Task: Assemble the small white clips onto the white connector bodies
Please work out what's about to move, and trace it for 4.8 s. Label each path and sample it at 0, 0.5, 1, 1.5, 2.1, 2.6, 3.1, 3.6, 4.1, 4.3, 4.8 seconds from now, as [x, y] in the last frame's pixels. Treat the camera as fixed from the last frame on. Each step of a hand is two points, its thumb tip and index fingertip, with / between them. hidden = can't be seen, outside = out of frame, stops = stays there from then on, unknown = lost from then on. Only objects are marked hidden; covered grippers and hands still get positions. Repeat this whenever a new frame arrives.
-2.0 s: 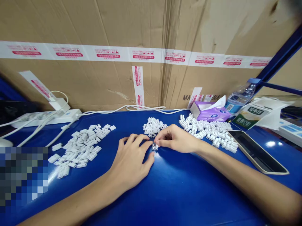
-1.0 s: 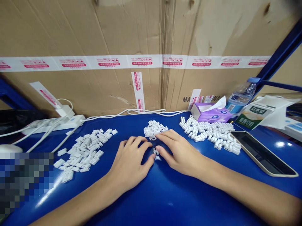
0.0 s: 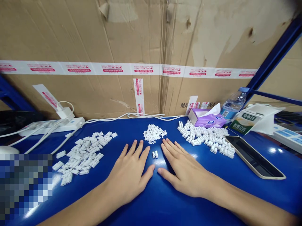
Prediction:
small white clip: hidden hidden [143, 149] [148, 151] [155, 153] [155, 153] [156, 154] hidden hidden hidden hidden
left hand: [153, 165]/[150, 147] [147, 151]/[152, 142] [142, 147]/[146, 151] [149, 152]/[152, 156] [152, 152]/[155, 155] [154, 152]/[156, 156] [154, 152]/[156, 155] [154, 155]/[157, 157] [153, 150]/[158, 145] [151, 154]/[151, 142] [155, 167]/[151, 147]

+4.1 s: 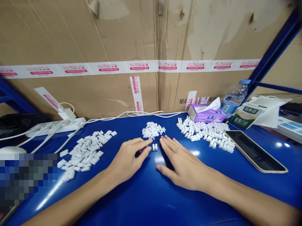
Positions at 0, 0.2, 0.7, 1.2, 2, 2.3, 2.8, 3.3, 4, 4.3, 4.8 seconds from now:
white connector body: [114, 133] [114, 133] [114, 133] [114, 133] [114, 133] [114, 133] [114, 133] [117, 135] [122, 137] [154, 157] [154, 153]
left hand: [150, 147]/[155, 142] [148, 151]/[148, 139] [152, 163]/[149, 145] [152, 164]/[150, 145] [153, 164]/[149, 144] [153, 163]/[149, 144] [153, 164]/[149, 145] [121, 134]/[120, 131] [123, 137]/[122, 140] [154, 159]/[149, 157] [153, 154]/[153, 154]
right hand: [156, 168]/[159, 140] [156, 167]/[160, 140] [156, 167]/[160, 141] [156, 175]/[151, 144] [172, 143]/[177, 132] [166, 147]/[169, 132] unknown

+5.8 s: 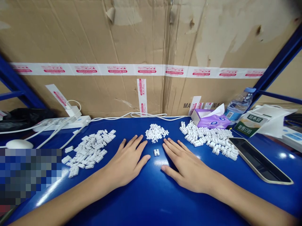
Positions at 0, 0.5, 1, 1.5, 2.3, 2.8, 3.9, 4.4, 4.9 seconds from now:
small white clip: hidden hidden hidden [165, 133] [165, 134] [165, 135] [159, 146] [158, 149] [157, 149]
left hand: [148, 155]/[148, 142] [150, 157]/[148, 142] [150, 157]/[148, 142] [151, 157]/[155, 153] [151, 160]/[159, 157] stops
right hand: [161, 168]/[161, 144] [165, 151]/[162, 147] [169, 134]/[166, 134] [170, 134]/[167, 136] [167, 135]/[166, 137] [169, 137]/[168, 140] [163, 146]/[160, 149] [162, 149]/[160, 152] [162, 150]/[160, 152]

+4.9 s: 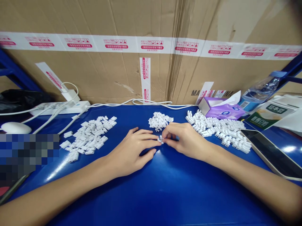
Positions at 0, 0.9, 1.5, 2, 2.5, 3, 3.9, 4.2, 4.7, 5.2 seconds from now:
left hand: [153, 150]/[163, 146] [154, 150]/[163, 146] [154, 150]/[163, 146] [153, 150]/[163, 147] [153, 149]/[163, 144] [152, 141]/[151, 125] [152, 142]/[164, 136] [152, 140]/[159, 138] [150, 135]/[155, 137] [149, 136]/[153, 137]
right hand: [167, 139]/[165, 141] [165, 139]/[162, 144] [165, 141]/[161, 145] [164, 143]/[162, 143] [166, 142]/[163, 143] [167, 146]/[166, 132] [168, 150]/[166, 130] [167, 150]/[165, 131] [168, 150]/[166, 131] [166, 146]/[165, 135]

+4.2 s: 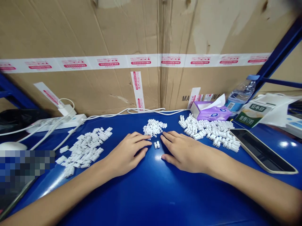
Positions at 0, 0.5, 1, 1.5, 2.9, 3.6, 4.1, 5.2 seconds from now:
small white clip: hidden [146, 143] [144, 144] [152, 150] [152, 150] [153, 147] [153, 146] hidden
left hand: [146, 147]/[153, 145] [144, 143]/[149, 144] [144, 144]/[147, 145] [151, 150]/[153, 153] [151, 150]/[153, 155] [150, 153]/[159, 153] [149, 152]/[158, 152] [150, 154]/[146, 137]
right hand: [162, 156]/[160, 137] [162, 156]/[160, 138] [160, 152]/[159, 141] [156, 152]/[154, 151] [154, 154]/[152, 152] [156, 150]/[154, 149] [157, 150]/[154, 150] [158, 154]/[162, 133]

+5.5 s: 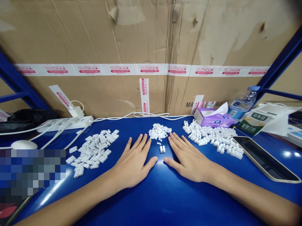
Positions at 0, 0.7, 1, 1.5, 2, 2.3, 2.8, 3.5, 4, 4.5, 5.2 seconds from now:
white connector body: [162, 149] [162, 149] [163, 149] [176, 142] hidden hidden hidden hidden hidden hidden hidden
white connector body: hidden hidden hidden hidden hidden hidden hidden hidden [152, 150] [159, 154] [158, 153]
left hand: [157, 157]/[153, 141] [157, 157]/[153, 141] [156, 158]/[153, 141] [156, 157]/[152, 140] [156, 157]/[152, 140] [156, 157]/[152, 140] [154, 151]/[152, 142] [107, 149]/[111, 147] [151, 148]/[151, 151] [160, 155]/[160, 152] [158, 155]/[159, 152]
right hand: [164, 160]/[167, 138] [165, 160]/[166, 137] [166, 160]/[159, 148] [174, 146]/[174, 146] [183, 136]/[185, 136] [184, 135]/[187, 134] [180, 138]/[179, 133] [176, 144]/[174, 141] [174, 146]/[172, 142] [170, 150]/[168, 146] [171, 150]/[166, 137]

